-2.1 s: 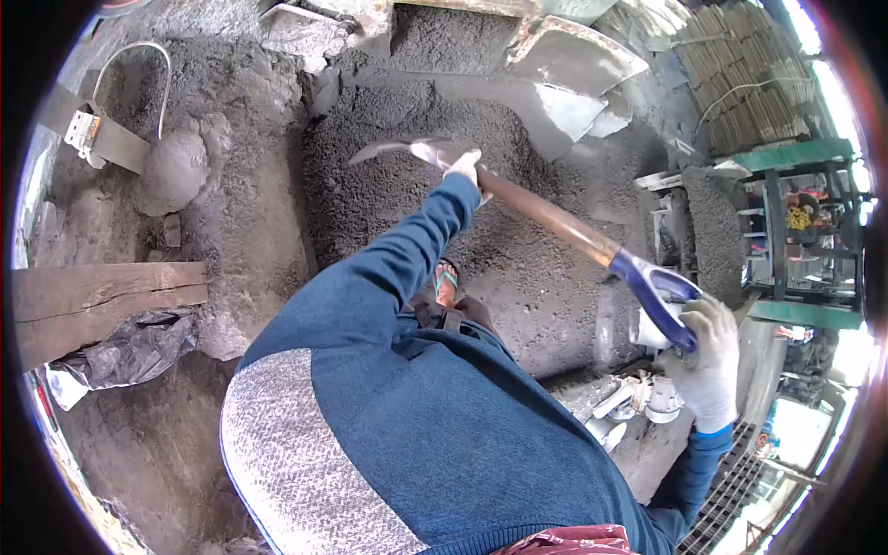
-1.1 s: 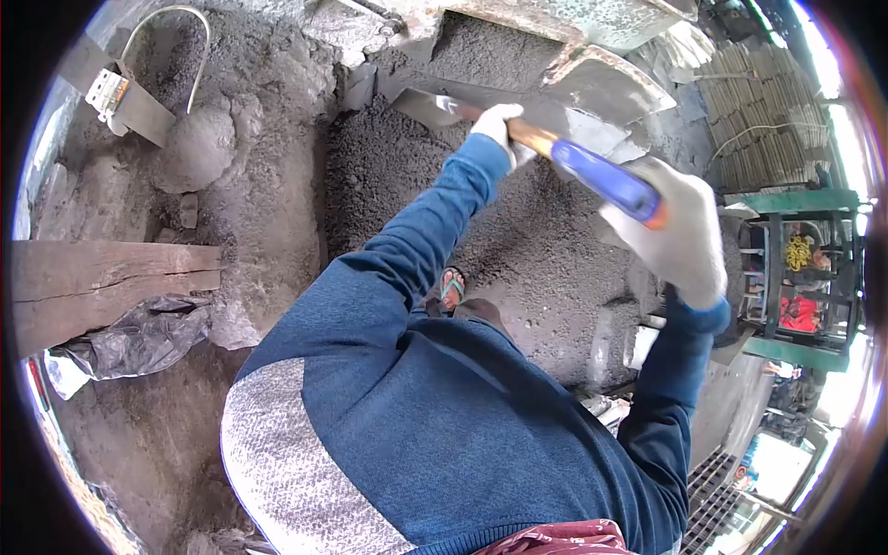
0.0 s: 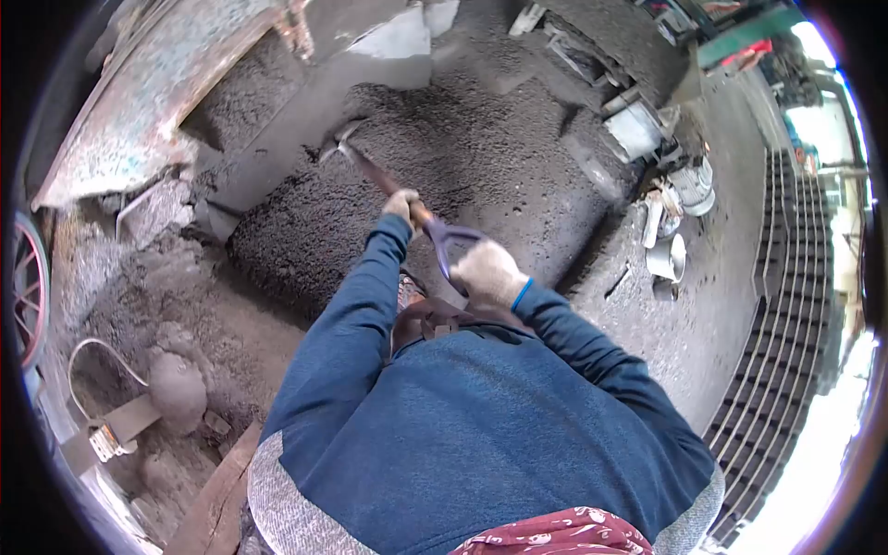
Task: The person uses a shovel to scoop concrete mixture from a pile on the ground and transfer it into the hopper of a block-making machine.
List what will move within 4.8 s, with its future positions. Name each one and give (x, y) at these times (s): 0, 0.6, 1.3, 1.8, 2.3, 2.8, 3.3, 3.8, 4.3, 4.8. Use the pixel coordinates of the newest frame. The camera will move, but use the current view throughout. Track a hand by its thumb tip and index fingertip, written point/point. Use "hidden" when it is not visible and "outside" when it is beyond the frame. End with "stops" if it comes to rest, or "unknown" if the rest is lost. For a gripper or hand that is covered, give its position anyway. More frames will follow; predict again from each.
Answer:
shovel with wooden shaft and blue D-handle: (400, 198) (559, 237) (568, 135) (552, 86) (553, 117) (545, 199) (554, 200) (554, 295) (534, 181) (502, 224)
left hand: (415, 193)/(416, 198) (485, 181)/(496, 192) (564, 157)/(561, 161) (550, 93)/(546, 96) (559, 141)/(557, 147) (553, 175)/(551, 181) (554, 160)/(556, 174) (554, 310)/(550, 312) (525, 174)/(524, 176) (485, 193)/(484, 201)
right hand: (470, 283)/(470, 276) (663, 319)/(670, 299) (601, 203)/(599, 207) (561, 111)/(560, 111) (596, 201)/(589, 201) (588, 343)/(588, 344) (571, 336)/(569, 337) (580, 377)/(579, 379) (555, 238)/(555, 241) (557, 359)/(555, 362)

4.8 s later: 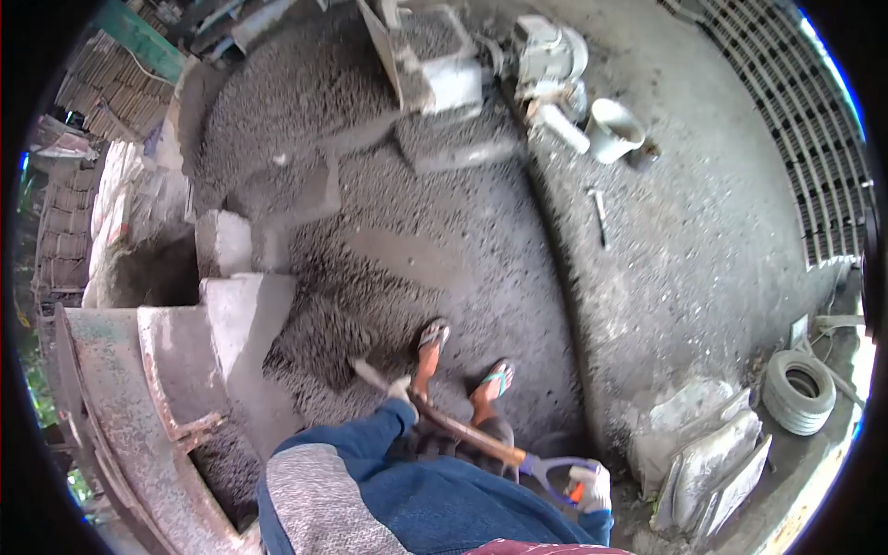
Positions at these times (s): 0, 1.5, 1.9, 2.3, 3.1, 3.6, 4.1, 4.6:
shovel with wooden shaft and blue D-handle: (433, 413) (417, 325) (407, 299) (352, 226) (332, 163) (418, 297) (318, 112) (465, 331)
left hand: (405, 374)/(410, 383) (406, 306)/(405, 318) (338, 210)/(358, 223) (326, 155)/(324, 165) (309, 94)/(306, 105) (404, 206)/(403, 216) (322, 44)/(323, 55) (440, 288)/(453, 301)
right hand: (577, 474)/(579, 475) (570, 443)/(576, 425) (641, 467)/(650, 436) (626, 458)/(636, 439) (560, 389)/(579, 360) outside/(652, 517) (434, 290)/(449, 258) (613, 533)/(618, 521)

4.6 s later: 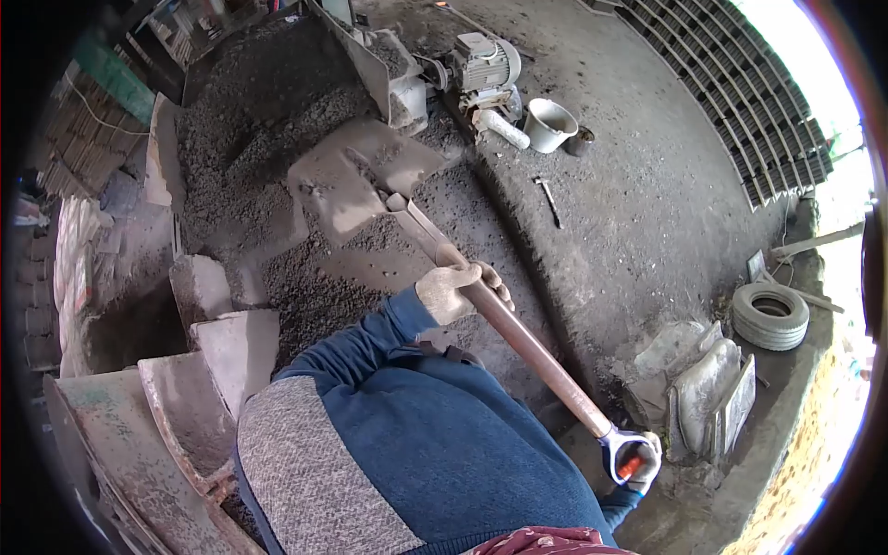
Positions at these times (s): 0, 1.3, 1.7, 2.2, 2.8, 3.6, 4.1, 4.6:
shovel with wooden shaft and blue D-handle: (483, 298) (349, 188) (318, 140) (440, 306) (498, 313) (403, 229) (409, 251) (479, 352)
left hand: (472, 259)/(483, 267) (260, 206)/(356, 158) (254, 113)/(272, 116) (411, 287)/(421, 289) (484, 306)/(489, 313) (408, 243)/(415, 260) (394, 293)/(389, 308) (490, 361)/(490, 365)

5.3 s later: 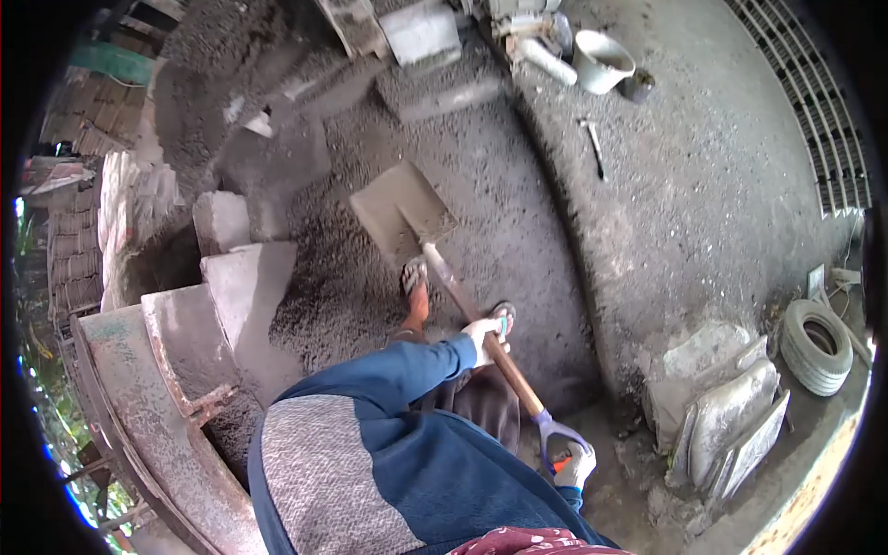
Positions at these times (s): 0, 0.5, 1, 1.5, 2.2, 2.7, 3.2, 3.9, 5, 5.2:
shovel with wooden shaft and blue D-handle: (479, 325) (374, 246) (345, 184) (404, 223) (465, 333) (413, 330) (348, 383) (451, 399) (525, 447) (454, 441)
left hand: (498, 323)/(498, 323) (392, 280)/(390, 294) (347, 214)/(340, 226) (406, 243)/(414, 258) (486, 328)/(486, 330) (405, 304)/(412, 310) (340, 360)/(348, 363) (421, 441)/(413, 425) (636, 486)/(634, 466) (540, 485)/(543, 470)
right hand: (572, 443)/(572, 440) (385, 320)/(390, 323) (345, 239)/(345, 242) (442, 299)/(444, 298) (567, 448)/(569, 441) (581, 319)/(586, 312) (326, 327)/(311, 296) (393, 371)/(400, 373) (508, 455)/(509, 453) (431, 437)/(433, 434)

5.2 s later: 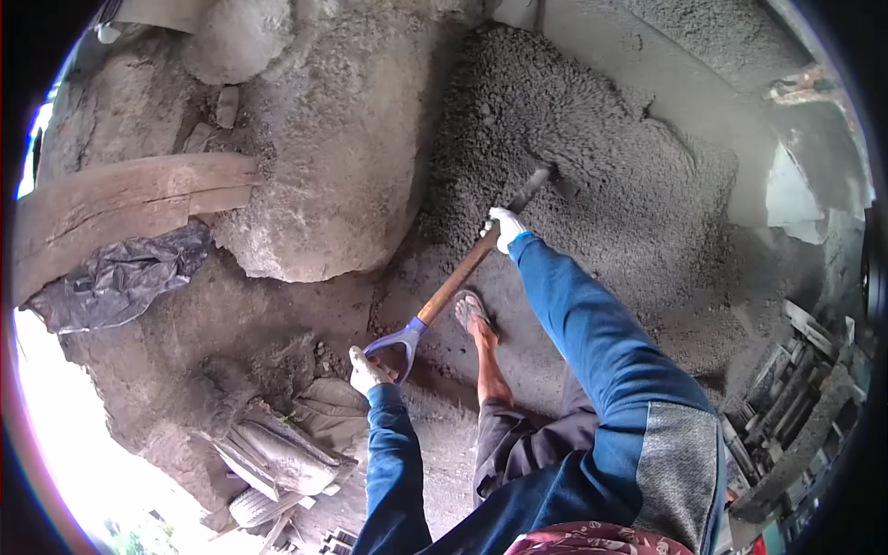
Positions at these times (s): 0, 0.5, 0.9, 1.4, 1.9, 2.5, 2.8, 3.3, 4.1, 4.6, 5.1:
shovel with wooden shaft and blue D-handle: (475, 257) (550, 349) (764, 416) hidden (460, 339) (487, 238) (463, 276) (408, 475) (438, 454) (445, 420) (441, 302)
left hand: (350, 347)/(370, 357) (374, 392)/(393, 408) (609, 344)/(607, 370) outside outside (495, 459)/(434, 462) (470, 494)/(417, 496) (452, 527)/(431, 513) outside (405, 540)/(423, 537) (368, 411)/(383, 414)
right hand: (489, 203)/(490, 209) (583, 305)/(580, 304) (809, 401)/(806, 400) unknown

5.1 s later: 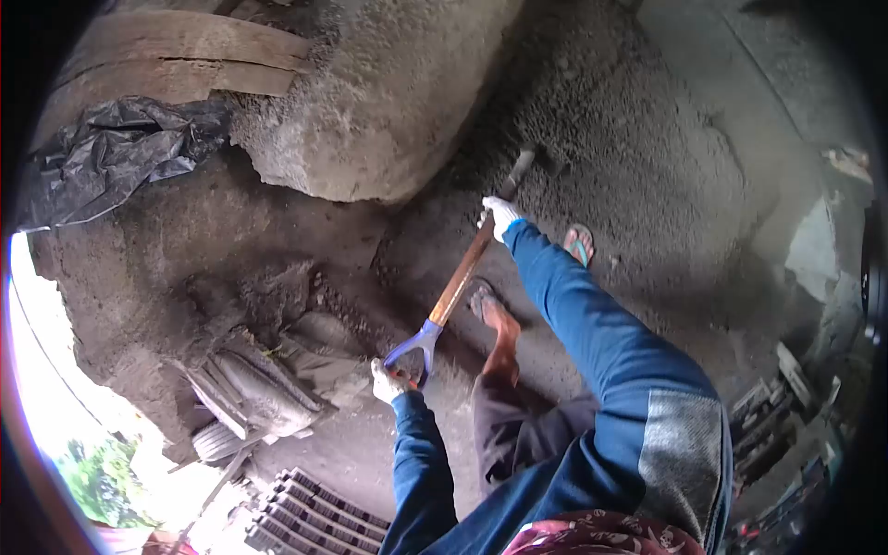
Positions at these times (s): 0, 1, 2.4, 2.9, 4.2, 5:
shovel with wooden shaft and blue D-handle: (476, 250) hidden (691, 551) (669, 543) (688, 549) (719, 544)

